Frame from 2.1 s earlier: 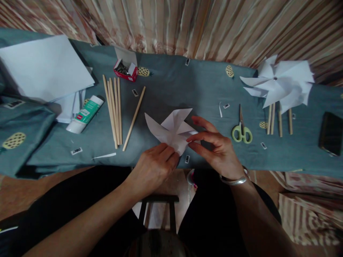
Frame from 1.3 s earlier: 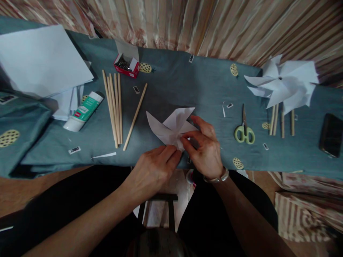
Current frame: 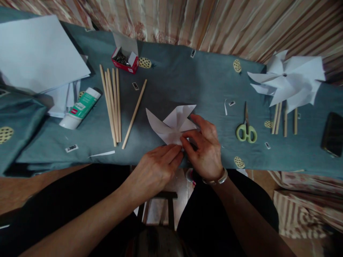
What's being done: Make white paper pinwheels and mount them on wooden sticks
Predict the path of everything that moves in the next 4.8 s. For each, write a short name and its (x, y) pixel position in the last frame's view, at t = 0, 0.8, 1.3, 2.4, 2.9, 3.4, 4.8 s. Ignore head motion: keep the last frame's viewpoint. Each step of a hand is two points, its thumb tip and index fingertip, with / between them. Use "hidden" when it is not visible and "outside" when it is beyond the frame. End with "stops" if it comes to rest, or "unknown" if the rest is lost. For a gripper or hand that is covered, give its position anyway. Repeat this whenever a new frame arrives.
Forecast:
white paper pinwheel: (176, 131) (174, 130) (173, 132) (178, 129) (169, 125) (169, 124) (61, 51)
left hand: (178, 160)/(184, 155) (181, 162)/(184, 156) (155, 142)/(158, 137) (180, 136)/(175, 127) (183, 134)/(173, 120) (180, 132)/(171, 117) (66, 54)/(68, 61)
right hand: (185, 137)/(181, 138) (182, 140)/(173, 136) (185, 146)/(173, 135) (188, 143)/(177, 132) (177, 154)/(173, 128) (181, 155)/(177, 128) (178, 92)/(176, 91)

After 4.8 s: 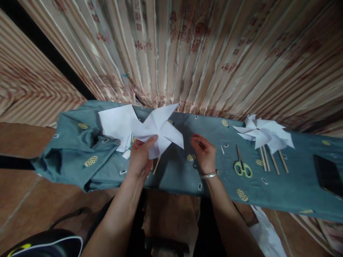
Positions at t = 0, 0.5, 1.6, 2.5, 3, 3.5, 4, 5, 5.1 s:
white paper pinwheel: (157, 133) (114, 125) (113, 124) (180, 138) (189, 140) (196, 145) (195, 147) stops
small metal thumbtack: hidden hidden hidden hidden (211, 152) (202, 155) (200, 159) (199, 154) (199, 154)
left hand: (161, 135)/(155, 134) (121, 128)/(116, 123) (119, 128)/(114, 124) (184, 139)/(177, 130) (192, 143)/(186, 139) (198, 149)/(194, 145) (197, 151)/(195, 145) (197, 154)/(196, 148) (197, 154)/(196, 149)
right hand: (192, 140)/(190, 139) (160, 121)/(159, 122) (160, 116)/(159, 118) (204, 155)/(202, 156) (211, 154)/(211, 151) (204, 157)/(203, 154) (204, 162)/(211, 147) (202, 158)/(207, 148) (202, 158)/(208, 148)

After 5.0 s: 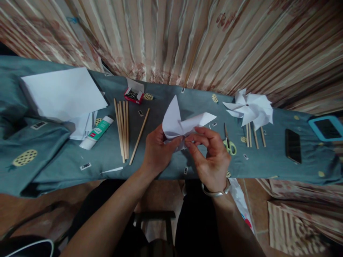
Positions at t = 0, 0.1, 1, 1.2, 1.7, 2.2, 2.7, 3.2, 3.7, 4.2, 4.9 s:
white paper pinwheel: (181, 130) (181, 131) (182, 131) (182, 131) (181, 132) (181, 132) (182, 132) (182, 132) (183, 133) (183, 133) (185, 136)
left hand: (182, 138)/(181, 130) (182, 138)/(181, 131) (183, 138)/(181, 130) (183, 139)/(181, 131) (183, 138)/(181, 128) (185, 139)/(182, 129) (186, 141)/(180, 132) (187, 139)/(179, 130) (188, 140)/(180, 128) (189, 142)/(180, 132) (189, 143)/(181, 128)
right hand: (187, 143)/(195, 130) (188, 142)/(196, 130) (188, 141)/(197, 130) (188, 141)/(197, 130) (188, 142)/(195, 131) (188, 140)/(195, 130) (188, 141)/(196, 129) (188, 140)/(212, 117) (187, 141)/(212, 118) (188, 141)/(215, 117) (186, 144)/(188, 140)

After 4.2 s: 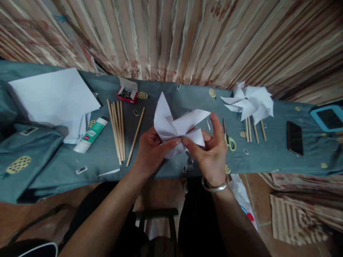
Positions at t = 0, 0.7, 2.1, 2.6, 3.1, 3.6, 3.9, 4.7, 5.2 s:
white paper pinwheel: (178, 132) (180, 135) (176, 133) (176, 135) (174, 131) (169, 127) (164, 126) (171, 131) (173, 131)
left hand: (184, 141)/(175, 131) (184, 142)/(176, 127) (180, 137)/(174, 132) (180, 140)/(175, 136) (177, 135)/(171, 129) (173, 128)/(168, 123) (168, 128)/(162, 120) (175, 133)/(170, 126) (176, 133)/(171, 129)
right hand: (184, 140)/(211, 114) (182, 143)/(183, 139) (193, 138)/(195, 125) (183, 141)/(177, 139) (195, 141)/(192, 140) (191, 147)/(188, 147) (188, 146)/(185, 147) (181, 147)/(179, 143) (184, 142)/(184, 143)

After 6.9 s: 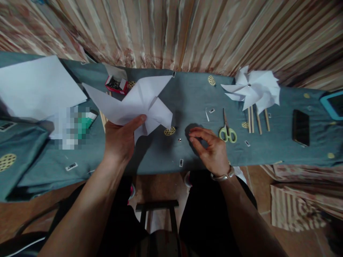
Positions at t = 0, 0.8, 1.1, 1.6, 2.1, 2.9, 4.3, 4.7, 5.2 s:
white paper pinwheel: (144, 111) (147, 113) (149, 115) (153, 117) (159, 120) (165, 124) (163, 128) stops
small metal thumbtack: (180, 139) (180, 139) (183, 137) (181, 140) (178, 141) (170, 141) (170, 136) stops
left hand: (149, 117)/(135, 111) (150, 118)/(138, 108) (153, 119)/(140, 107) (158, 121)/(150, 115) (161, 123)/(156, 120) (171, 132)/(168, 129) (169, 136)/(164, 138) (169, 136)/(165, 137) (171, 138)/(168, 136)
right hand: (192, 138)/(188, 137) (183, 139)/(180, 139) (190, 136)/(187, 134) (183, 141)/(181, 141) (184, 143)/(182, 146) (175, 139)/(172, 140) (173, 137)/(172, 140) stops

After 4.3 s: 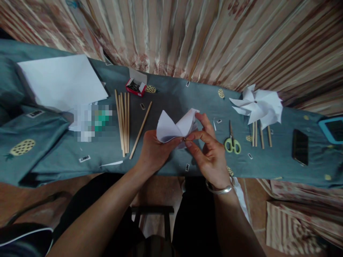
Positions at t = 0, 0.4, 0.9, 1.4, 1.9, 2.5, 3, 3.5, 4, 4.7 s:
white paper pinwheel: (179, 131) (180, 131) (179, 131) (179, 130) (180, 131) (185, 136) stops
left hand: (185, 139)/(179, 140) (184, 139)/(181, 139) (186, 141)/(183, 139) (184, 138)/(181, 137) (185, 137)/(179, 130) (189, 142)/(183, 137) (185, 140)/(181, 138) (186, 141)/(180, 138) (188, 142)/(183, 140) (189, 142)/(184, 140)
right hand: (187, 141)/(186, 143) (187, 141)/(186, 143) (187, 139)/(186, 141) (187, 139)/(187, 139) (203, 133)/(206, 121) (189, 143)/(192, 144) (186, 142)/(189, 142) (188, 142)/(188, 139) (187, 144)/(188, 141) (188, 144)/(187, 141)

